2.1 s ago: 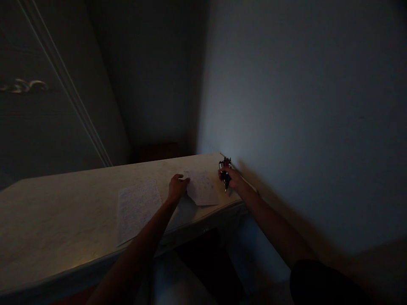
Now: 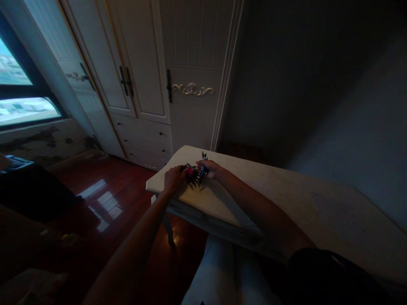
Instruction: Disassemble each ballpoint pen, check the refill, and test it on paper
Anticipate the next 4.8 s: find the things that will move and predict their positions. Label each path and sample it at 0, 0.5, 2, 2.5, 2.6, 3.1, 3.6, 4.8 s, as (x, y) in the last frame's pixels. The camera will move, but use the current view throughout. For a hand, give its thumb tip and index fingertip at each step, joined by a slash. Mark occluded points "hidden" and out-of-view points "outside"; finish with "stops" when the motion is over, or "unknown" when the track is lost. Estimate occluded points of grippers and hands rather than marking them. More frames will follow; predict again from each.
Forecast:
clear pen barrel with black clicker: hidden hidden hidden (211, 169) (226, 161) (279, 189) (283, 185) (260, 171)
left hand: (187, 169)/(185, 168) (190, 171)/(190, 165) (191, 173)/(189, 165) (189, 170)/(188, 166) (189, 170)/(188, 166) (180, 167)/(180, 164) (265, 178)/(259, 170) (259, 165)/(255, 166)

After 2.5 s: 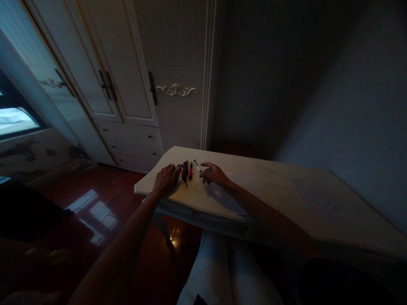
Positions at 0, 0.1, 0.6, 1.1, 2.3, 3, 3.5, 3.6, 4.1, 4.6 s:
clear pen barrel with black clicker: (198, 167) (211, 158) (259, 179) (262, 175) (245, 164) (242, 164) (237, 163) (236, 163) (238, 162) (241, 162)
left hand: (177, 171)/(177, 166) (177, 170)/(176, 167) (167, 168)/(167, 165) (246, 170)/(241, 164) (242, 159)/(239, 161) (238, 156)/(233, 168) (233, 154)/(229, 165) (234, 154)/(229, 165) (234, 153)/(232, 161) (237, 156)/(233, 161)
right hand: (201, 173)/(200, 165) (211, 170)/(211, 162) (261, 183)/(253, 189) (252, 185)/(255, 187) (257, 158)/(256, 171) (256, 159)/(255, 171) (256, 161)/(249, 169) (254, 162)/(248, 170) (250, 165)/(251, 170) (255, 162)/(254, 169)

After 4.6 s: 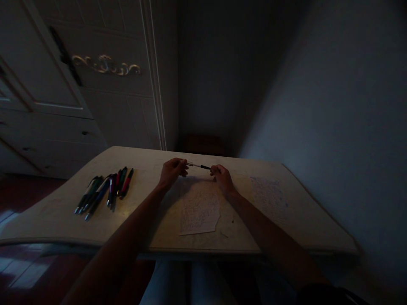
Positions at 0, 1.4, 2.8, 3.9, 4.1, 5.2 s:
left hand: (187, 160)/(186, 165) (180, 156)/(178, 172) (194, 168)/(190, 158) (193, 167)/(189, 176) (189, 163)/(187, 175) (188, 163)/(185, 177)
right hand: (211, 165)/(211, 172) (217, 172)/(214, 173) stops

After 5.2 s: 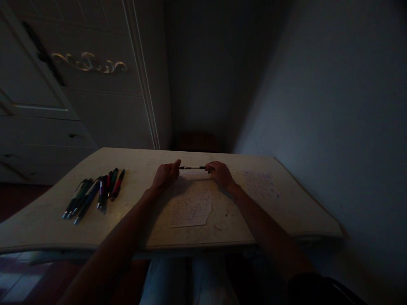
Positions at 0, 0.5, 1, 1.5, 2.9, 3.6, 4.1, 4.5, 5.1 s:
clear pen barrel with black clicker: (191, 168) (190, 167) (190, 168) (186, 166) (186, 170) (181, 169) (181, 174) (180, 174) (187, 175)
black pen grip section: (203, 168) (204, 168) (203, 167) (210, 166) (211, 167) (205, 169) (204, 169) (207, 171) (212, 168)
thin ink refill: hidden hidden hidden (202, 167) (203, 172) (196, 172) (195, 173) (196, 173) (196, 176)
left hand: (180, 161)/(178, 175) (182, 164)/(180, 175) (184, 165)/(181, 174) (181, 165)/(179, 172) (181, 171)/(182, 169) (187, 176)/(190, 176) stops
right hand: (209, 169)/(204, 171) (211, 170)/(204, 171) (210, 169)/(205, 171) (218, 168)/(210, 167) (213, 166)/(209, 164) (208, 169)/(204, 166) (208, 169)/(204, 167) (209, 170)/(205, 169) (214, 167)/(211, 166)

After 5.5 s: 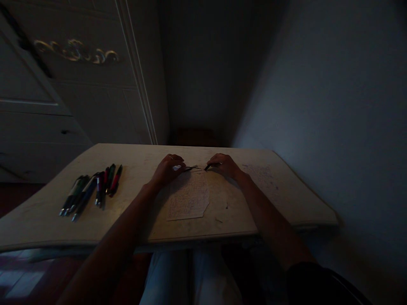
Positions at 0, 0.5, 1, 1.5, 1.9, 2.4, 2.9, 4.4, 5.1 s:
black pen grip section: (208, 167) (214, 157) (217, 160) stops
left hand: (185, 167)/(186, 168) (185, 168)/(186, 168) (161, 162)/(165, 164) (164, 165)/(166, 168) (166, 166)/(167, 169) (186, 168)/(186, 168) (182, 166)/(183, 166) (187, 164)/(185, 158) (187, 168)/(190, 166)
right hand: (211, 165)/(206, 165) (216, 159)/(213, 157) (222, 150)/(224, 159) (232, 143)/(230, 160) (226, 144)/(227, 162) (197, 170)/(199, 172) (200, 174)/(198, 173) (200, 161)/(199, 160) (199, 162)/(198, 162)

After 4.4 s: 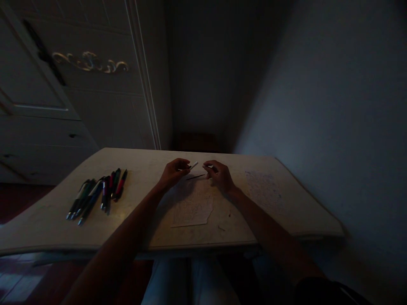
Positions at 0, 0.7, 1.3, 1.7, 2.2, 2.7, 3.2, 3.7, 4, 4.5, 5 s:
clear pen barrel with black clicker: (191, 167) (194, 172) (195, 174) (193, 168) (188, 161) (184, 162) (183, 162) (181, 164) (185, 170) (185, 172) (190, 175)
thin ink refill: (197, 177) (199, 176) (198, 176) (196, 176) (196, 177) (196, 177) (196, 179) (204, 165) (202, 168) (201, 172) (202, 172)
left hand: (191, 170)/(189, 164) (191, 174)/(193, 172) (191, 174)/(192, 173) (193, 173)/(191, 169) (188, 166)/(186, 160) (188, 165)/(185, 161) (186, 160)/(186, 160) (185, 167)/(184, 164) (187, 172)/(190, 170) (189, 175)/(191, 171) (192, 176)/(195, 173)
right hand: (203, 167)/(203, 166) (202, 169)/(201, 168) (201, 172)/(199, 170) (201, 172)/(201, 168) (202, 173)/(199, 165) (203, 178)/(197, 166) (203, 178)/(196, 170) (213, 167)/(206, 162) (212, 169)/(205, 165) stops

